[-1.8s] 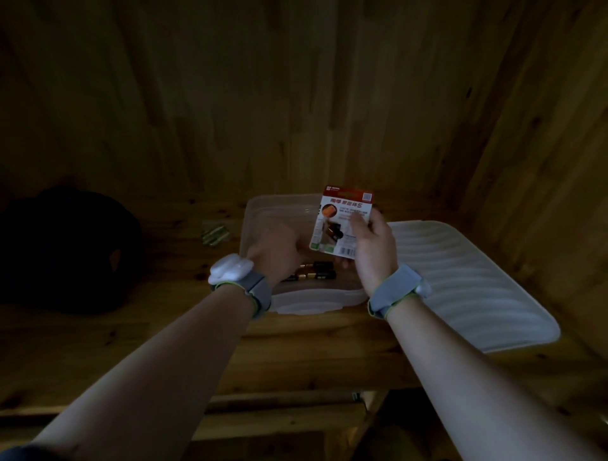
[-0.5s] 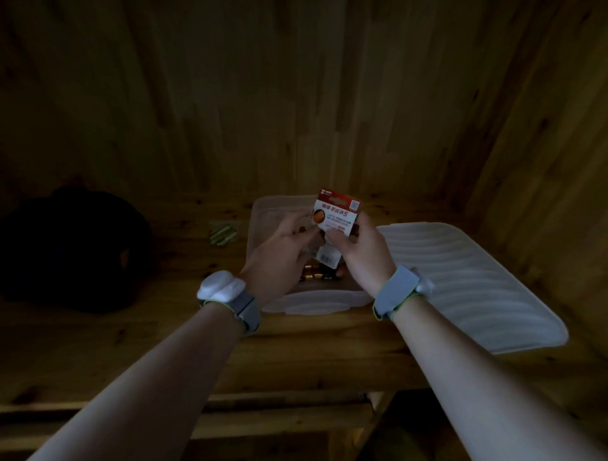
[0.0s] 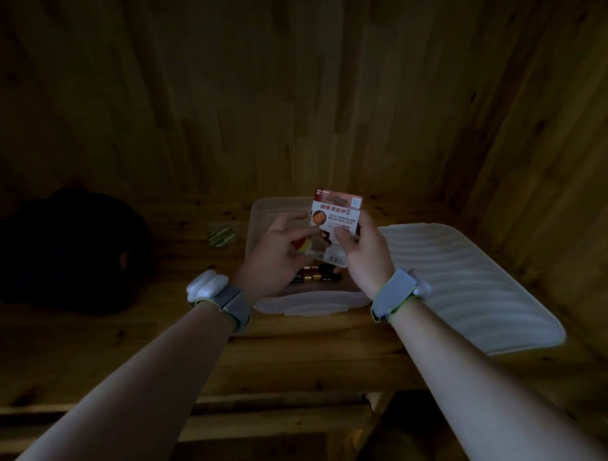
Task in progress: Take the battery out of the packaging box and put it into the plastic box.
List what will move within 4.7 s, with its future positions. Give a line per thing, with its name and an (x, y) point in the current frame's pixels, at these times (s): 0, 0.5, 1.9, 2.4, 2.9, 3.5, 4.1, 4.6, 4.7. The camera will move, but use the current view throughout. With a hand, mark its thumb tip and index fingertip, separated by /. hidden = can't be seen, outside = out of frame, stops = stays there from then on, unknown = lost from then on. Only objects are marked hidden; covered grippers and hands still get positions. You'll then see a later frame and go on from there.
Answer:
black and gold battery: hidden (319, 249) (296, 228) (295, 256) (296, 259) stops
black and gold battery: hidden hidden (335, 235) (337, 232) (335, 234) (333, 237) (322, 241) hidden hidden
left hand: (309, 256)/(319, 227) (317, 256)/(321, 232) (289, 231)/(285, 226) (287, 248)/(292, 243) (280, 251)/(279, 256) (294, 229)/(296, 231) (313, 248)/(318, 241) (319, 265)/(321, 225) (318, 262)/(321, 225)
right hand: (339, 226)/(340, 213) (339, 225)/(339, 214) (354, 218)/(352, 213) (356, 217)/(355, 213) (356, 217)/(354, 215) (351, 218)/(349, 215) (331, 227)/(334, 214) (327, 235)/(340, 208) (327, 234)/(339, 209)

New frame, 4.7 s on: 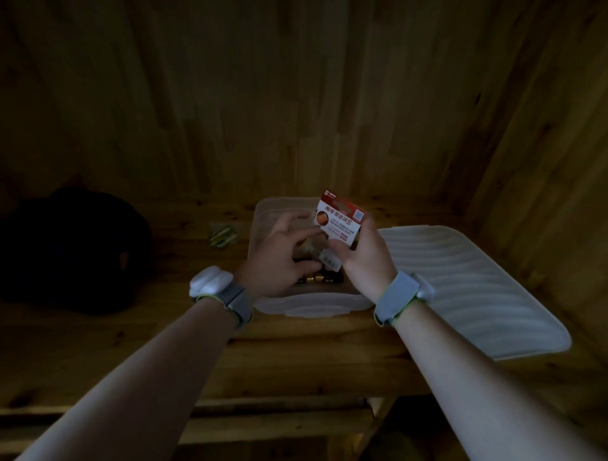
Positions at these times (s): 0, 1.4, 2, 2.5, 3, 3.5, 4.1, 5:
red and white battery package: (335, 228) (330, 231) (339, 225) (359, 219) (362, 218) (361, 218) (353, 220) (300, 208)
black and gold battery: hidden (315, 252) (308, 238) (292, 236) (322, 249) (326, 258) stops
left hand: (320, 264)/(323, 227) (317, 256)/(316, 240) (302, 240)/(302, 233) (284, 236)/(286, 230) (321, 246)/(321, 241) (327, 252)/(315, 254) (303, 223)/(312, 231) (296, 216)/(287, 226)
right hand: (330, 235)/(342, 211) (333, 230)/(335, 214) (343, 223)/(341, 214) (362, 215)/(363, 210) (368, 213)/(367, 212) (367, 213)/(367, 212) (359, 216)/(359, 210) (304, 218)/(312, 207)

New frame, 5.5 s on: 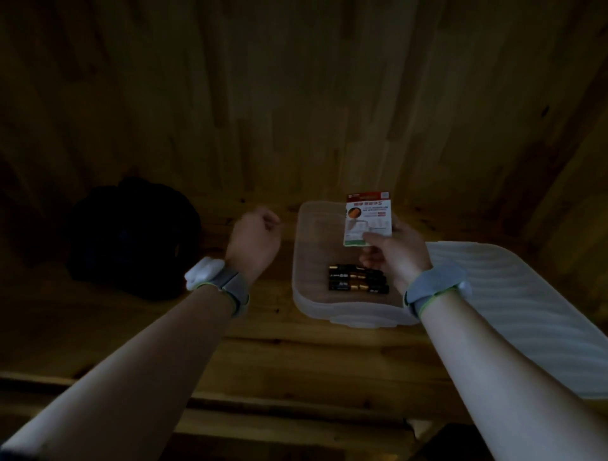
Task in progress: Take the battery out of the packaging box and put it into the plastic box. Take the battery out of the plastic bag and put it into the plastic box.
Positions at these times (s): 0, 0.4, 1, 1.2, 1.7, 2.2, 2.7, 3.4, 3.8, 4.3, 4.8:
red and white battery package: (368, 220) (366, 236) (373, 227) (370, 225) (370, 225) (370, 225) hidden hidden hidden hidden hidden
small clear bag of green batteries: (272, 235) (272, 235) (275, 238) (277, 234) (283, 221) (291, 206) (337, 213) (353, 234) (352, 238) (353, 239) (348, 250)
left hand: (276, 224)/(281, 222) (281, 245)/(274, 217) (281, 240)/(276, 229) (279, 236)/(273, 232) (271, 227)/(268, 230) (287, 199)/(284, 197) (338, 211)/(335, 206) (348, 218)/(347, 217) (334, 213)/(340, 219) (339, 208)/(345, 220) (349, 212)/(348, 227)
right hand: (363, 237)/(368, 226) (376, 242)/(372, 240) (384, 247)/(387, 233) (382, 246)/(382, 238) (370, 242)/(365, 239) (364, 240)/(355, 237) (339, 219)/(334, 214) (354, 225)/(352, 229) (353, 227)/(354, 229) (361, 213)/(355, 221) (356, 221)/(351, 236)

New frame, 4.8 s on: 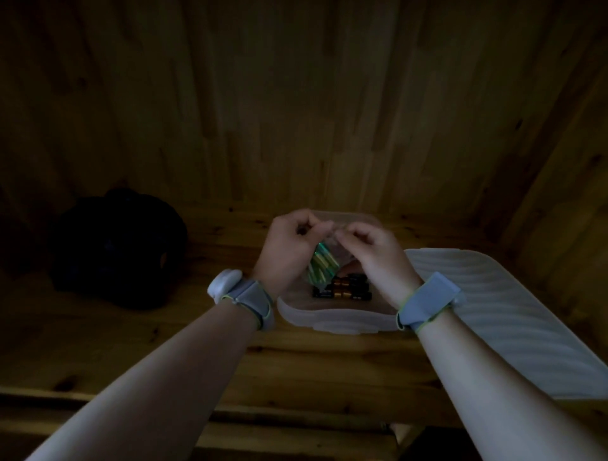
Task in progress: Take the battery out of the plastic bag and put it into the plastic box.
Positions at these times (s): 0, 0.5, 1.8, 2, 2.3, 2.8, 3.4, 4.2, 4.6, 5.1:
small clear bag of green batteries: (325, 259) (329, 256) (349, 263) (354, 260) (352, 260) (348, 258) (348, 259) (345, 245) (338, 244) (341, 241)
left hand: (329, 221)/(329, 235) (325, 210)/(329, 229) (337, 230)/(333, 243) (337, 240)/(335, 243) (337, 248)/(337, 248) (339, 242)/(344, 256) (340, 234)/(340, 254) (344, 218)/(342, 237) (337, 219)/(334, 236) (334, 217)/(337, 232)
right hand: (336, 230)/(332, 245) (339, 228)/(341, 246) (353, 230)/(359, 251) (351, 225)/(357, 244) (345, 230)/(347, 239) (345, 228)/(346, 237) (343, 229)/(345, 239) (352, 199)/(355, 242) (343, 213)/(339, 235) (352, 217)/(348, 233)

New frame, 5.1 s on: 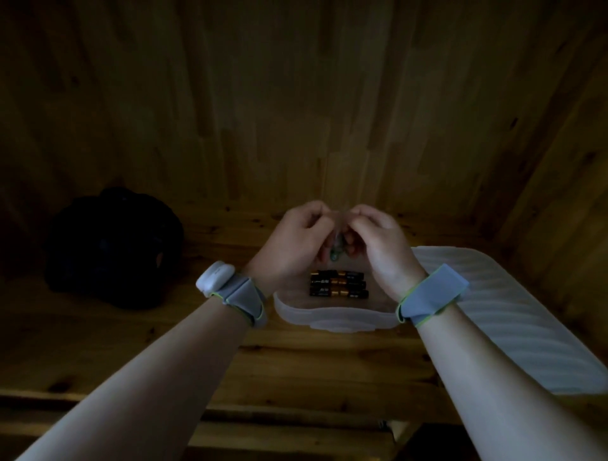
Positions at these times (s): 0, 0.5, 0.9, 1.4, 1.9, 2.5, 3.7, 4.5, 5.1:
small clear bag of green batteries: (337, 240) (336, 253) (338, 255) (334, 252) (337, 248) (339, 249) (345, 230) (354, 240) (358, 239)
left hand: (330, 215)/(333, 230) (342, 224)/(329, 244) (345, 231)/(350, 239) (336, 229)/(330, 241) (332, 225)/(333, 238) (334, 226)/(334, 240) (333, 216)/(330, 225) (330, 256)/(337, 237) (329, 243)/(341, 237)
right hand: (348, 215)/(344, 232) (341, 227)/(337, 245) (336, 210)/(324, 230) (336, 227)/(339, 245) (337, 222)/(336, 241) (340, 225)/(342, 246) (362, 212)/(356, 216) (351, 233)/(357, 222) (351, 243)/(353, 222)

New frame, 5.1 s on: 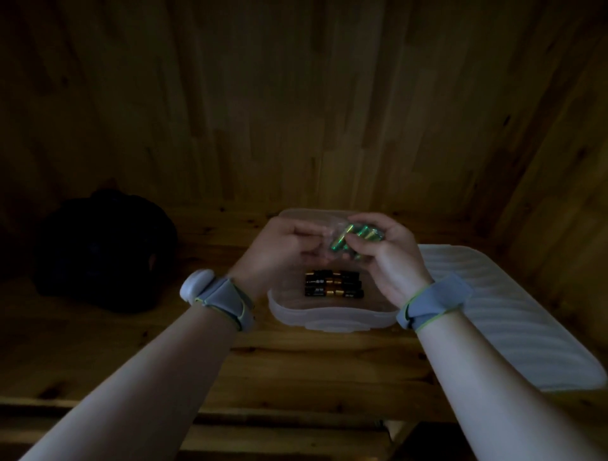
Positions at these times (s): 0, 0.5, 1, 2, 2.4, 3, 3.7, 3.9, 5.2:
small clear bag of green batteries: (351, 239) (350, 244) (355, 252) (362, 247) (363, 247) (363, 247) (362, 250) (360, 248) (366, 252)
green and gold battery: (341, 239) (334, 241) (338, 250) (320, 249) (318, 261) (319, 265) (323, 267) stops
green and gold battery: hidden hidden hidden hidden hidden hidden hidden (361, 250) (349, 244)
left hand: (323, 242)/(335, 236) (338, 255)/(335, 237) (338, 258)/(338, 244) (313, 244)/(313, 246) (314, 253)/(313, 256) (310, 257)/(313, 259) (320, 242)/(331, 236) (329, 243)/(340, 235) (338, 248)/(340, 243)
right hand: (345, 242)/(346, 221) (340, 250)/(341, 227) (342, 242)/(348, 237) (373, 235)/(372, 233) (375, 235)/(373, 236) (374, 235)/(373, 236) (362, 241)/(365, 236) (360, 258)/(356, 234) (356, 251)/(362, 252)

